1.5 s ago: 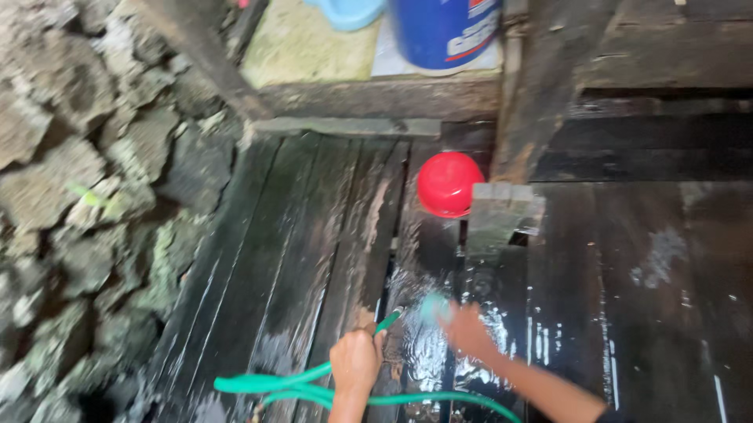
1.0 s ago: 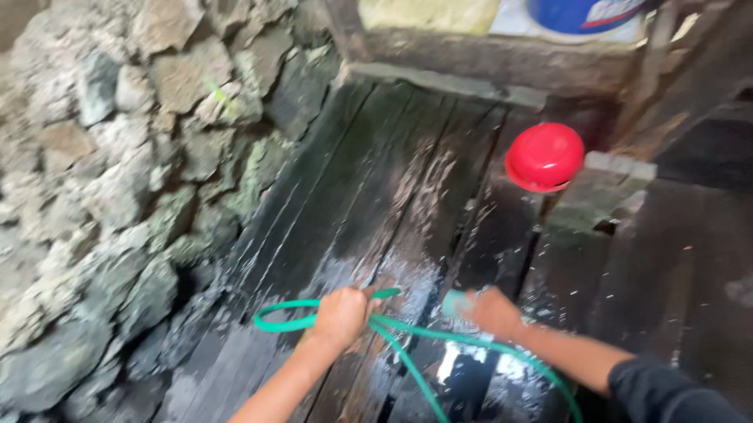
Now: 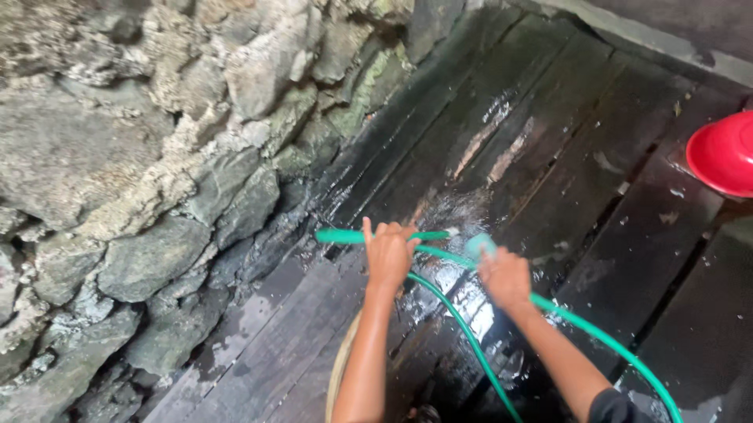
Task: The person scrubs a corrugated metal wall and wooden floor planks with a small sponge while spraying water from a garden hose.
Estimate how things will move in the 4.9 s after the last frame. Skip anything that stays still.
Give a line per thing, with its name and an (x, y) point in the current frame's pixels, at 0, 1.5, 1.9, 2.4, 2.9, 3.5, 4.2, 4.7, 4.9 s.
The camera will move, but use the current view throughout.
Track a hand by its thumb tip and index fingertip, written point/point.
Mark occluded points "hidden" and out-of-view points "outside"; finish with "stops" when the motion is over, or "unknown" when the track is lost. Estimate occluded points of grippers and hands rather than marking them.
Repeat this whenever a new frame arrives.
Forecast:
green garden hose: (441, 255) (480, 263) (472, 263) (486, 283) (527, 206) (646, 174) outside outside outside
teal scrub brush: (482, 249) (524, 238) stops
beige hose with red nozzle: (351, 335) (368, 331) (342, 313) (354, 310) (354, 310) (354, 310) hidden hidden hidden
left hand: (417, 241)/(416, 231) (403, 306)/(401, 289) (365, 289)/(361, 274) (428, 269)/(422, 241) (480, 238)/(465, 230) (579, 235)/(578, 222) outside outside outside
right hand: (482, 268)/(484, 249) (426, 300)/(424, 289) (489, 248)/(489, 253) (499, 298)/(519, 275) (559, 212)/(566, 210) outside outside outside outside

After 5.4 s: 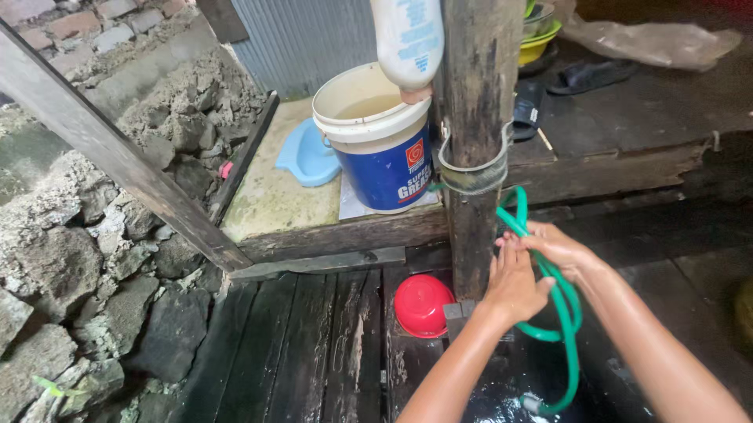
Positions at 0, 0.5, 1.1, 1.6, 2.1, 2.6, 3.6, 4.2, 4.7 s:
green garden hose: (555, 286) (449, 221) (449, 228) (429, 263) (416, 306) hidden hidden hidden hidden
left hand: (550, 283)/(517, 238) (439, 250)/(424, 212) (433, 297)/(423, 255) (342, 381)/(324, 335) outside outside outside outside outside
right hand: (514, 239)/(506, 237) (493, 226)/(480, 208) (484, 262)/(468, 233) (505, 292)/(506, 285) outside/(335, 417) outside outside outside outside

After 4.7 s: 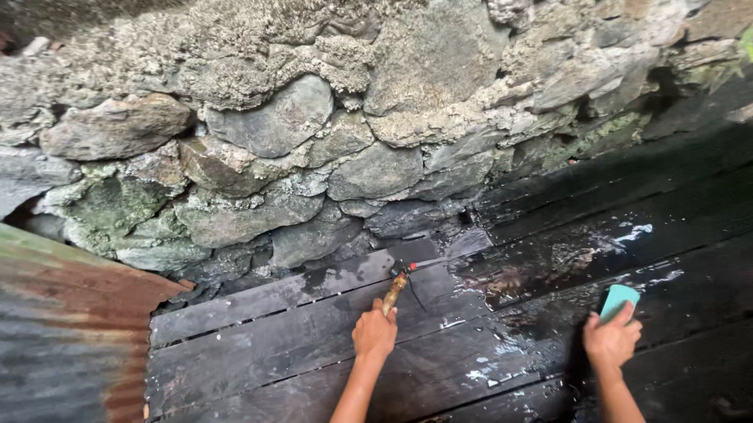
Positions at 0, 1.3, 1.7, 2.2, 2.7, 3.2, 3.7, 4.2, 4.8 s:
teal scrub brush: (618, 307) (511, 205) (475, 216) (461, 286) (476, 294) (499, 267) (558, 270) (589, 296) (635, 319)
beige hose with red nozzle: (394, 293) (402, 286) (397, 281) (429, 285) (420, 291) (420, 295) (435, 301) (448, 313) (475, 327)
left hand: (393, 309)/(380, 306) (402, 303)/(399, 295) (393, 296)/(395, 295) (425, 302)/(424, 290) (413, 308)/(409, 296) (414, 310)/(411, 303) (429, 313)/(426, 305) (438, 327)/(432, 316) (462, 341)/(457, 325)
right hand: (591, 308)/(639, 299) (497, 204)/(510, 193) (473, 220)/(480, 208) (459, 287)/(467, 273) (469, 305)/(480, 282) (489, 282)/(502, 258) (543, 272)/(564, 261) (568, 296)/(593, 288) (618, 314)/(648, 312)

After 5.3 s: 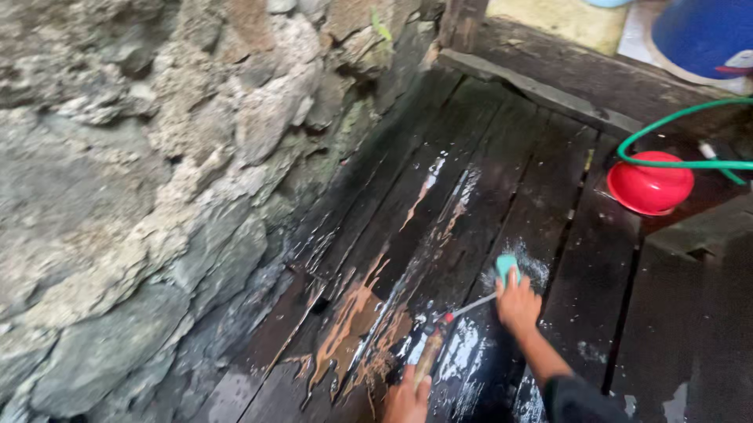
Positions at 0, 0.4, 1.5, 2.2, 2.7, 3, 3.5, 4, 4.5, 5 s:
teal scrub brush: (508, 271) (491, 357) (592, 340) (600, 392) (632, 328) (590, 398) (579, 378) (574, 337) (662, 334) (665, 313)
beige hose with red nozzle: (428, 355) (440, 349) (529, 358) (561, 367) (560, 364) (566, 366) (546, 344) (538, 345) (571, 371) (593, 385)
left hand: (426, 379)/(413, 364) (440, 371)/(426, 357) (525, 378)/(511, 366) (555, 384)/(539, 375) (558, 381)/(544, 370) (563, 382)/(546, 368) (540, 364)/(527, 348) (537, 366)/(522, 348) (566, 390)/(553, 376) (587, 404)/(570, 387)
right hand: (497, 282)/(512, 268) (484, 366)/(497, 342) (578, 357)/(600, 342) (584, 408)/(608, 392) (617, 337)/(638, 326) (584, 416)/(597, 394) (571, 401)/(586, 369) (579, 366)/(584, 335) (649, 352)/(674, 332) (647, 325)/(667, 313)

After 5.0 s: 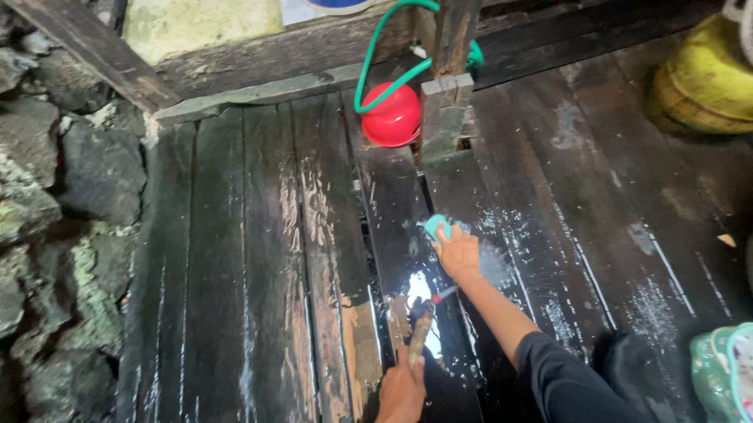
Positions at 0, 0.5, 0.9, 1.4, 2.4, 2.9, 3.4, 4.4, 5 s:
teal scrub brush: (440, 230) (443, 284) (507, 331) (485, 320) (365, 236) (357, 366) (297, 388) (217, 282) (138, 407)
beige hose with red nozzle: (419, 336) (417, 338) (428, 332) (418, 336) (333, 361) (310, 365) outside outside outside
left hand: (420, 358)/(407, 350) (416, 359)/(402, 352) (426, 355)/(415, 347) (418, 360)/(410, 353) (342, 382)/(336, 368) (316, 385)/(313, 377) outside outside outside
right hand: (435, 248)/(441, 229) (445, 301)/(446, 276) (497, 345)/(509, 321) (479, 336)/(492, 310) (362, 250)/(366, 228) (361, 387)/(353, 353) (306, 404)/(293, 380) (212, 304)/(216, 282) outside/(134, 399)

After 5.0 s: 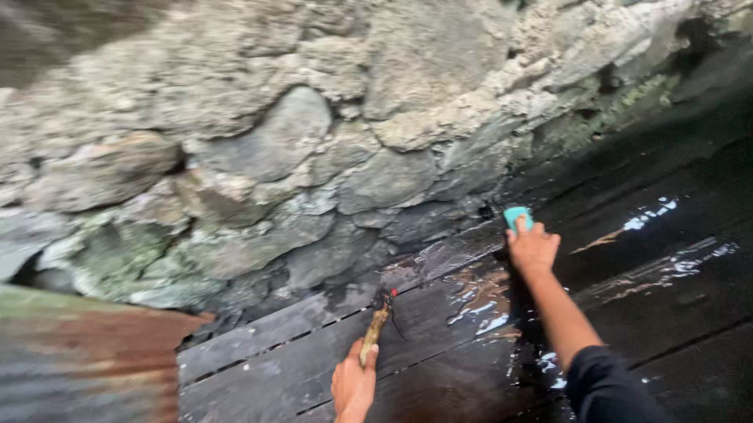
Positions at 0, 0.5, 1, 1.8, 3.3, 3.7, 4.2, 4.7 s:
teal scrub brush: (519, 222) (400, 263) (436, 254) (548, 263) (490, 310) (541, 263) (491, 310) (460, 354)
beige hose with red nozzle: (374, 330) (370, 322) (390, 309) (376, 317) (448, 298) (453, 293) (453, 290) (456, 298)
left hand: (374, 344)/(364, 336) (371, 343)/(361, 331) (387, 329)/(380, 318) (371, 342)/(364, 327) (442, 313)/(433, 298) (448, 312)/(438, 303) (450, 309)/(439, 298) (451, 314)/(442, 308)
right hand: (509, 231)/(522, 216) (401, 277)/(405, 261) (435, 264)/(442, 245) (535, 270)/(553, 265) (481, 330)/(494, 307) (523, 275)/(542, 259) (489, 330)/(497, 318) (452, 366)/(459, 342)

